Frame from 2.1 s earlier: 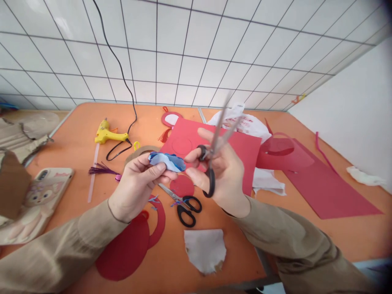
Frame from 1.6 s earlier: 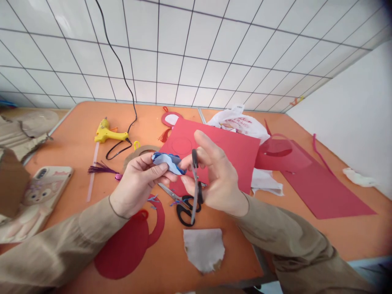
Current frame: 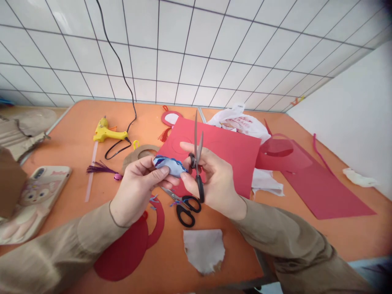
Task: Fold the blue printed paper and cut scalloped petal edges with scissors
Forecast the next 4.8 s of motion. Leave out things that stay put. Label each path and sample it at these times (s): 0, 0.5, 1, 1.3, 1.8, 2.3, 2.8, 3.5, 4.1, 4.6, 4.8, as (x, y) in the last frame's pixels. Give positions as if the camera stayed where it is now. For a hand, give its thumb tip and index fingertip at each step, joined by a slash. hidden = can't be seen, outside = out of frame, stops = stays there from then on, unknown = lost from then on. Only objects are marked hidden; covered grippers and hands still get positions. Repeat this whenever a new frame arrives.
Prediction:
blue scalloped paper stack: (170, 166) (167, 171) (165, 171) (162, 167) (162, 168) (164, 168) (138, 146) (155, 161) (162, 166) stops
black-handled scissors: (197, 163) (189, 160) (195, 152) (195, 151) (201, 152) (206, 148) (169, 187) (160, 204) (162, 201) (163, 198) (165, 197)
left hand: (177, 168)/(172, 171) (188, 186)/(169, 174) (181, 178)/(172, 177) (179, 171)/(170, 171) (178, 173)/(171, 173) (180, 177)/(175, 158) (156, 148)/(146, 132) (166, 168)/(170, 149) (177, 173)/(174, 154) stops
right hand: (184, 174)/(179, 146) (182, 179)/(170, 151) (183, 169)/(176, 153) (182, 174)/(178, 156) (182, 177)/(178, 153) (187, 170)/(184, 148) (183, 195)/(179, 188) (175, 208)/(177, 207) (181, 201)/(174, 199) (176, 200)/(179, 205) (174, 199)/(179, 205)

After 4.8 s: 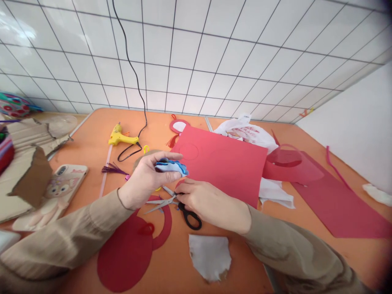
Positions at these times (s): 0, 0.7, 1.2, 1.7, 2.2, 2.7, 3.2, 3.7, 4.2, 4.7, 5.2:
blue scalloped paper stack: (172, 167) (175, 176) (179, 173) (179, 174) (180, 174) (180, 173) (180, 174) (180, 175) (182, 178) (184, 180) (187, 180)
left hand: (185, 173)/(182, 159) (187, 185)/(188, 170) (187, 179)/(184, 179) (187, 178)/(178, 182) (185, 175)/(179, 180) (183, 173)/(174, 183) (185, 173)/(172, 185) (187, 177)/(182, 184) (190, 182)/(185, 182) (190, 181)/(179, 184) (190, 181)/(183, 190)
right hand: (180, 202)/(185, 209) (186, 185)/(188, 185) (191, 176)/(194, 181) (190, 176)/(196, 185) (190, 174)/(196, 182) (190, 174)/(201, 184) (190, 174)/(204, 185) (187, 177)/(188, 175) (188, 174)/(191, 181) (189, 174)/(190, 180) (188, 170)/(192, 177)

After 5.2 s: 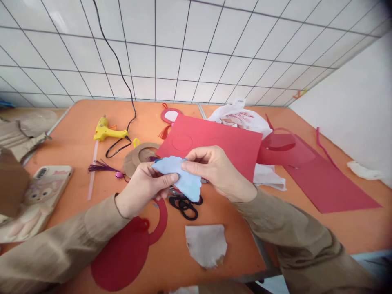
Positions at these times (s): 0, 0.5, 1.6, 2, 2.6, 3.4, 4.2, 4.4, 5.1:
blue scalloped paper stack: (179, 175) (179, 174) (179, 170) (184, 184) (186, 186) (184, 184) (183, 183) (183, 186) (186, 188)
left hand: (183, 175)/(176, 185) (180, 174)/(172, 185) (174, 168)/(170, 171) (174, 183)/(181, 183) (168, 181)/(185, 185) (173, 180)/(177, 178) (186, 182)/(180, 188) (185, 183)/(182, 191) (187, 183)/(182, 192)
right hand: (179, 164)/(184, 170) (190, 151)/(183, 165) (185, 160)/(185, 158) (189, 164)/(187, 162) (196, 167)/(190, 167) (185, 175)/(180, 160) (178, 178)/(176, 173) (181, 174)/(178, 178) (190, 165)/(183, 175)

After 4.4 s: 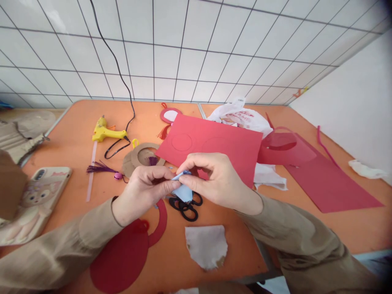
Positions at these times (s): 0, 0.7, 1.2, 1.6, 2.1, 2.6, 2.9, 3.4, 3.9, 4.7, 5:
blue scalloped paper stack: (183, 187) (185, 190) (185, 191) (185, 193) (184, 191) (184, 189) (184, 187) (184, 185) (183, 178) (171, 163) (172, 164)
left hand: (185, 184)/(181, 192) (186, 185)/(181, 194) (191, 189)/(181, 195) (190, 190)/(180, 193) (190, 187)/(179, 192) (191, 184)/(178, 190) (190, 187)/(179, 192) (191, 189)/(168, 199) (185, 181)/(171, 195) (173, 169)/(166, 182) (173, 170)/(167, 186)
right hand: (180, 175)/(177, 180) (189, 166)/(182, 176) (184, 176)/(181, 181) (185, 174)/(183, 181) (186, 179)/(179, 177) (179, 176)/(181, 182) (178, 173)/(183, 179) (178, 173)/(182, 179) (176, 167)/(182, 173) (172, 180)/(184, 181) (179, 174)/(192, 181)

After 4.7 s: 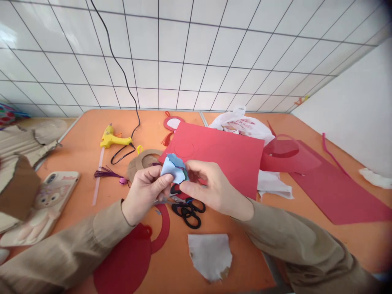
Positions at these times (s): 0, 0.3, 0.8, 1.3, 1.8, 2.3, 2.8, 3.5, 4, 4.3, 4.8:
blue scalloped paper stack: (175, 168) (175, 169) (174, 172) (173, 172) (173, 171) (167, 171) (167, 178) (170, 168) (175, 180) stops
left hand: (176, 174)/(169, 187) (176, 175)/(170, 191) (177, 174)/(175, 182) (177, 173)/(173, 181) (174, 169)/(173, 181) (152, 154)/(179, 165) (154, 152)/(186, 176) (170, 167)/(170, 173) (174, 174)/(168, 183) (172, 173)/(168, 179) (178, 179)/(172, 184)
right hand: (175, 184)/(187, 186) (182, 180)/(194, 187) (185, 178)/(193, 183) (177, 181)/(186, 184) (190, 163)/(185, 164) (183, 170)/(184, 172) (173, 177)/(173, 178) (180, 165)/(184, 171) (176, 174)/(188, 182) (175, 176)/(184, 182) (175, 176)/(185, 182)

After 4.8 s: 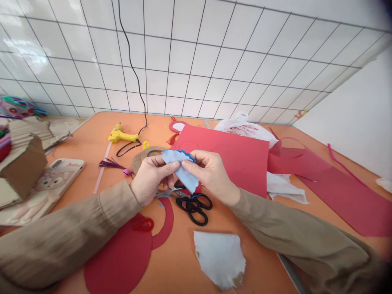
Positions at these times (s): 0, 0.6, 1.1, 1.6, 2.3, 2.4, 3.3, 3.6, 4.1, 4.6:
blue scalloped paper stack: (182, 167) (176, 165) (171, 160) (168, 157) (157, 148) (155, 145) (137, 121) (138, 120) (181, 143) (184, 148)
black-handled scissors: (171, 193) (171, 193) (171, 193) (171, 193) (171, 192) (171, 191) (197, 151) (210, 132) (211, 129) (212, 130)
left hand: (185, 161)/(178, 171) (184, 162)/(178, 168) (182, 159)/(174, 166) (183, 159)/(175, 168) (174, 149)/(165, 159) (172, 147)/(164, 157) (164, 120)/(153, 133) (162, 121)/(154, 135) (206, 148)/(196, 156) (191, 139)/(183, 149)
right hand: (182, 160)/(191, 169) (182, 161)/(189, 169) (183, 158)/(190, 171) (185, 157)/(192, 174) (185, 184)/(175, 186) (185, 188)/(175, 193) unknown

